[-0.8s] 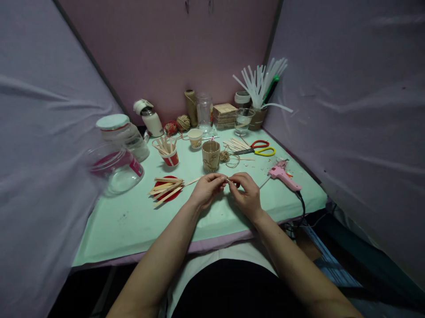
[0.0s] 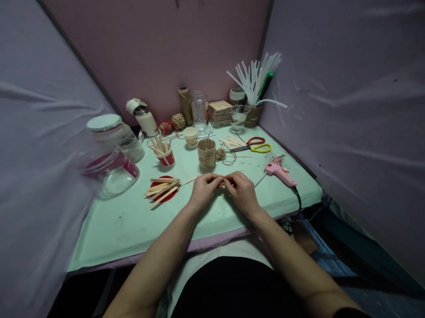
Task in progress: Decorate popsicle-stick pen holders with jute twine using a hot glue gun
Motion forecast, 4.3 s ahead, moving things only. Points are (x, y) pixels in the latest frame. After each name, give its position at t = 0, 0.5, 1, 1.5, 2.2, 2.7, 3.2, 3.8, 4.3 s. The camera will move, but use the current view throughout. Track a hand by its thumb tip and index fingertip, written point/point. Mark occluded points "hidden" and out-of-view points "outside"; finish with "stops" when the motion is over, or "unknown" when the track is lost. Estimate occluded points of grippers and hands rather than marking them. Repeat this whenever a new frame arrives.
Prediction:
pink hot glue gun: (280, 172) (280, 172) (280, 172) (280, 172) (280, 172) (280, 172) (279, 171) (278, 171) (254, 181)
left hand: (224, 178)/(224, 180) (223, 175)/(220, 176) (218, 174)/(215, 175) (223, 178)/(220, 179) (222, 181)/(223, 180) (222, 182)/(222, 183) (227, 178)/(224, 179) (227, 176)/(221, 173) (224, 172)/(216, 170)
right hand: (225, 179)/(224, 183) (233, 180)/(233, 183) (281, 234)/(283, 244) (225, 181)/(219, 179) (231, 178)/(231, 182) (232, 176)/(231, 179) (275, 176)/(282, 167) (275, 172)/(278, 169) (259, 184)/(247, 190)

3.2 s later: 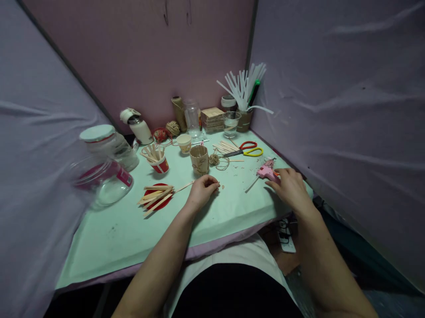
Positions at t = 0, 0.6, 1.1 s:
pink hot glue gun: (271, 174) (270, 175) (244, 186)
left hand: (220, 183)/(217, 184) (220, 182)/(214, 179) (217, 178)/(209, 176)
right hand: (268, 179)/(274, 171) (267, 176)/(270, 172) (249, 188)/(239, 195)

